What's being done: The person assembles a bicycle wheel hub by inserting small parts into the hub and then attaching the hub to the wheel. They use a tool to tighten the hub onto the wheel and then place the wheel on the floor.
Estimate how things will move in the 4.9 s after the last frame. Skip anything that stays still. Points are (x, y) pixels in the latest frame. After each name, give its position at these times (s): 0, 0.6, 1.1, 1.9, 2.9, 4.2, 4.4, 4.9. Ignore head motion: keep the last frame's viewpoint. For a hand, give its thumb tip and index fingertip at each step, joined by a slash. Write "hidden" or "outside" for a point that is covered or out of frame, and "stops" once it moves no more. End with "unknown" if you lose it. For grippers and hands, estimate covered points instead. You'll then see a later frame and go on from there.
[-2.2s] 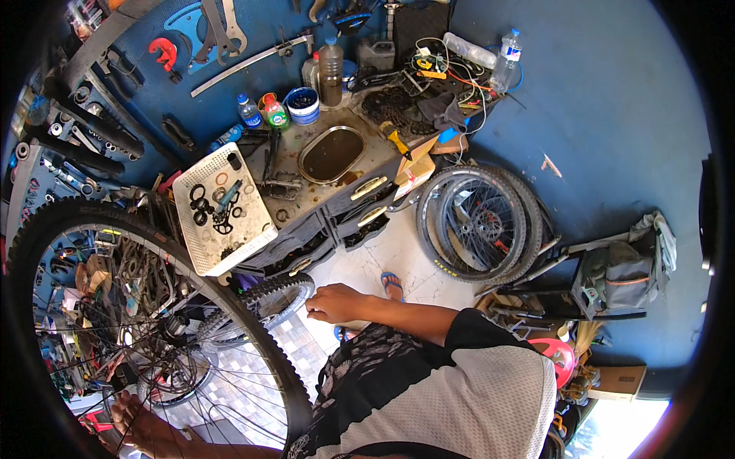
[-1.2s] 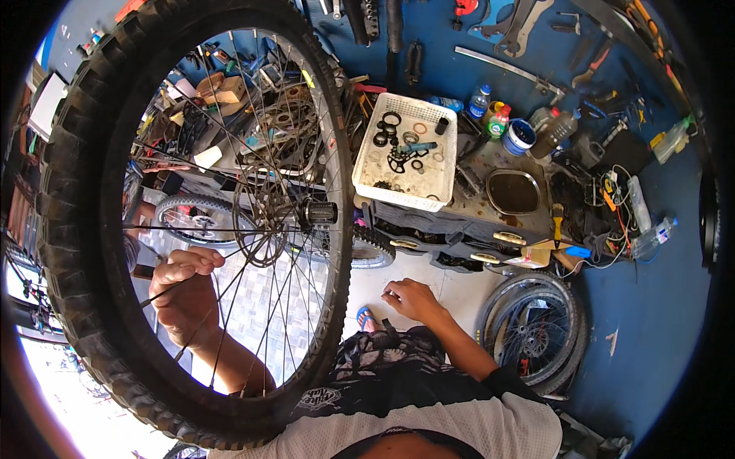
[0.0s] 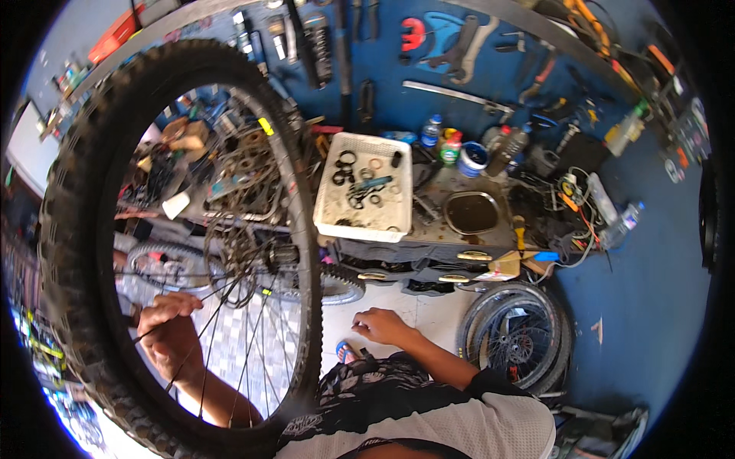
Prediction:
bicycle wheel with knobby Schwalbe tire: (201, 258) (215, 252) (202, 299) (444, 428) (347, 397) (384, 354) (401, 342) (443, 323)
left hand: (158, 363)/(174, 312) (130, 379)/(133, 311) outside/(119, 392) outside/(410, 433) (364, 419)/(349, 401) (364, 381)/(360, 364) (381, 371)/(375, 353) (430, 353)/(424, 339)
right hand: (354, 330)/(357, 325) (310, 320)/(305, 287) (285, 342)/(287, 325) (433, 381)/(435, 374) (463, 380)/(467, 377) (480, 368)/(483, 368) (518, 329)/(519, 327) (570, 253)/(570, 250)

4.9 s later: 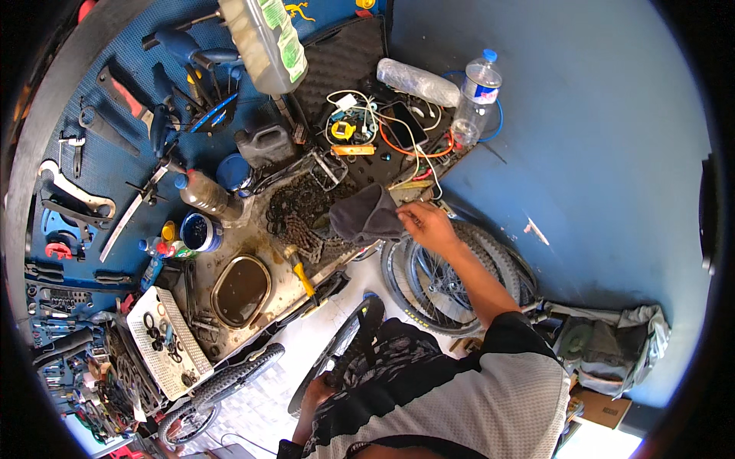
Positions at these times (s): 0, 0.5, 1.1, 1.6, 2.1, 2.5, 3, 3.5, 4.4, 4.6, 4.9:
bicycle wheel with knobby Schwalbe tire: (339, 350) (337, 336) (334, 344) (339, 347) (337, 349) (333, 357) (326, 377) (308, 406) (297, 428) stops
dark gray plastic jug: (265, 146) (265, 146) (265, 145) (259, 111) (266, 139) (270, 139) (264, 149) stops
left hand: (342, 389)/(334, 374) (344, 379)/(338, 360) (346, 378)/(339, 364) (352, 379)/(344, 367) (354, 375)/(340, 362) (357, 377)/(345, 366) (344, 392)/(335, 381) (337, 416)/(324, 405) (234, 371)/(205, 367) (232, 368)/(202, 363) (225, 369)/(206, 359)
right hand: (403, 219)/(402, 212) (378, 199)/(375, 193) (275, 139)/(278, 119) (265, 92)/(273, 75) (271, 126)/(275, 111) (280, 128)/(276, 100) (264, 248)/(255, 234) (255, 373)/(253, 368) (308, 386)/(303, 378) (321, 385)/(317, 376) (327, 390)/(324, 382)

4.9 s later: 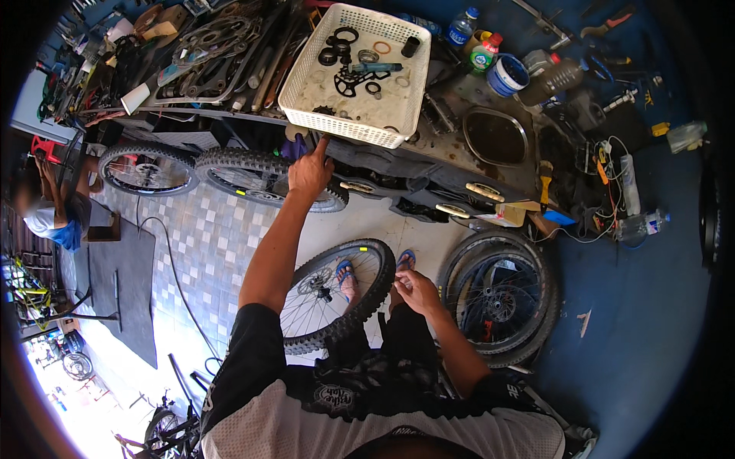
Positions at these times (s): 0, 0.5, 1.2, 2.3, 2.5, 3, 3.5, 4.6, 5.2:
bicycle wheel with knobby Schwalbe tire: (330, 295) (330, 295) (330, 295) (330, 295) (330, 295) (330, 295) (330, 295) (330, 298) (365, 311)
thin wire spring ring: hidden hidden hidden (331, 231) (342, 244) (336, 257) (347, 268) hidden hidden
left hand: (331, 162)/(325, 133) (311, 150)/(312, 148) (300, 153)/(299, 154) (311, 231)/(316, 233) (302, 223)/(310, 226) (299, 215)/(303, 221) (333, 255)/(329, 238) (373, 309)/(354, 299) (370, 350)/(354, 322)
right hand: (395, 284)/(399, 274) (394, 290)/(397, 280) (397, 294)/(401, 285) (349, 234)/(344, 228) (353, 246)/(347, 256) (349, 267)/(347, 275) (356, 270)/(355, 271) (433, 299)/(432, 303) (454, 306)/(457, 303)

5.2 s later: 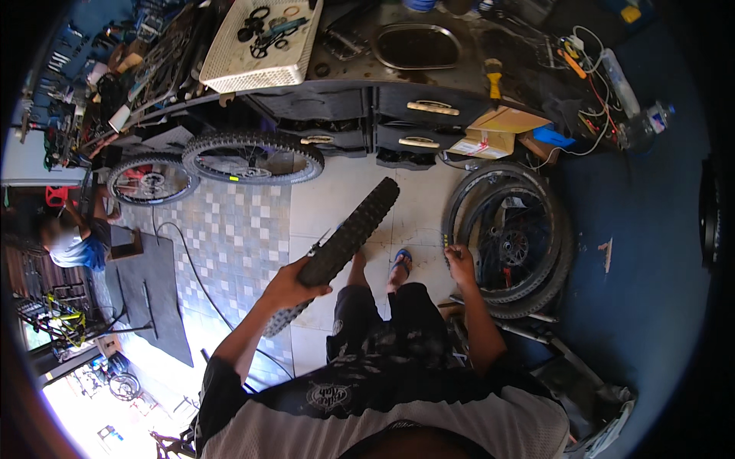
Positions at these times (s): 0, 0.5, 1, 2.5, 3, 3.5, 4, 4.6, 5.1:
bicycle wheel with knobby Schwalbe tire: (333, 255) (330, 209) (340, 234) (380, 230) (378, 224) stops
thin wire spring ring: hidden hidden hidden hidden (389, 248) (384, 223) (383, 221) (383, 226) (382, 232)
left hand: (329, 291)/(317, 265) (206, 407)/(212, 317) (194, 280)/(227, 260) (259, 212)/(253, 212) (386, 261)/(384, 244) (361, 224)/(361, 221) (361, 219)/(360, 217) (364, 230)/(366, 226) (369, 236)/(370, 234)
right hand: (445, 246)/(449, 243) (461, 229)/(436, 233) (470, 234)/(466, 237) (513, 228)/(515, 225) (399, 256)/(397, 247) (402, 222)/(405, 219) (401, 221)/(405, 220) (397, 231)/(402, 229) (390, 240)/(394, 236)

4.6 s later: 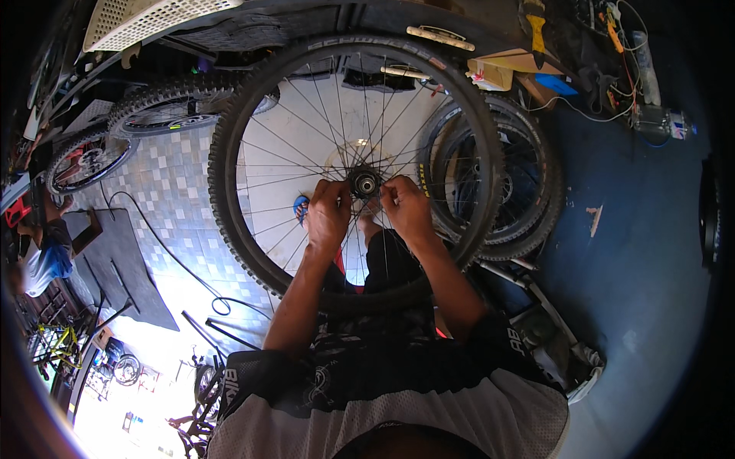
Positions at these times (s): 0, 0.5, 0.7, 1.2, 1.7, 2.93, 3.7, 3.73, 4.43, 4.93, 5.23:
thin wire spring ring: (366, 184) (365, 192) hidden hidden hidden (378, 165) (366, 183) (366, 183) (360, 203) hidden hidden
left hand: (343, 190)/(345, 186) (350, 197)/(350, 195) (352, 201)/(352, 196) (353, 198)/(350, 192) (362, 206)/(358, 198) (361, 198)/(359, 193) (341, 204)/(348, 189) (343, 205)/(349, 189) (351, 212)/(352, 201) (356, 211)/(364, 198) (360, 206)/(368, 198)
right hand: (384, 188)/(389, 186) (376, 200)/(380, 195) (371, 206)/(375, 200) (369, 205)/(366, 197) (368, 205)/(368, 195) (397, 173)/(397, 165) (386, 192)/(387, 183) (385, 187)/(389, 179) (363, 218)/(368, 199) (380, 212)/(363, 198) (384, 199)/(385, 191)

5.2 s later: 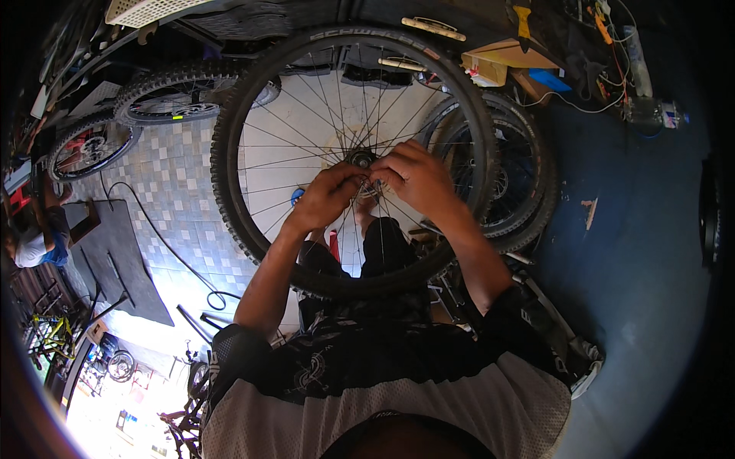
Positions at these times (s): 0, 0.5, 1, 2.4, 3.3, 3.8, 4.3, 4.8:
left hand: (355, 183)/(363, 177) (363, 177)/(374, 162) (357, 190)/(360, 190) (355, 153)/(360, 143) (353, 155)/(357, 147) (351, 161)/(358, 150) (350, 163)/(360, 150) (347, 167)/(359, 151)
right hand: (379, 176)/(379, 168) (368, 184)/(369, 185) (376, 180)/(380, 184) (371, 151)/(376, 150) (375, 154)/(382, 153) (375, 159)/(382, 156) (372, 167)/(371, 154) (371, 172)/(373, 157)

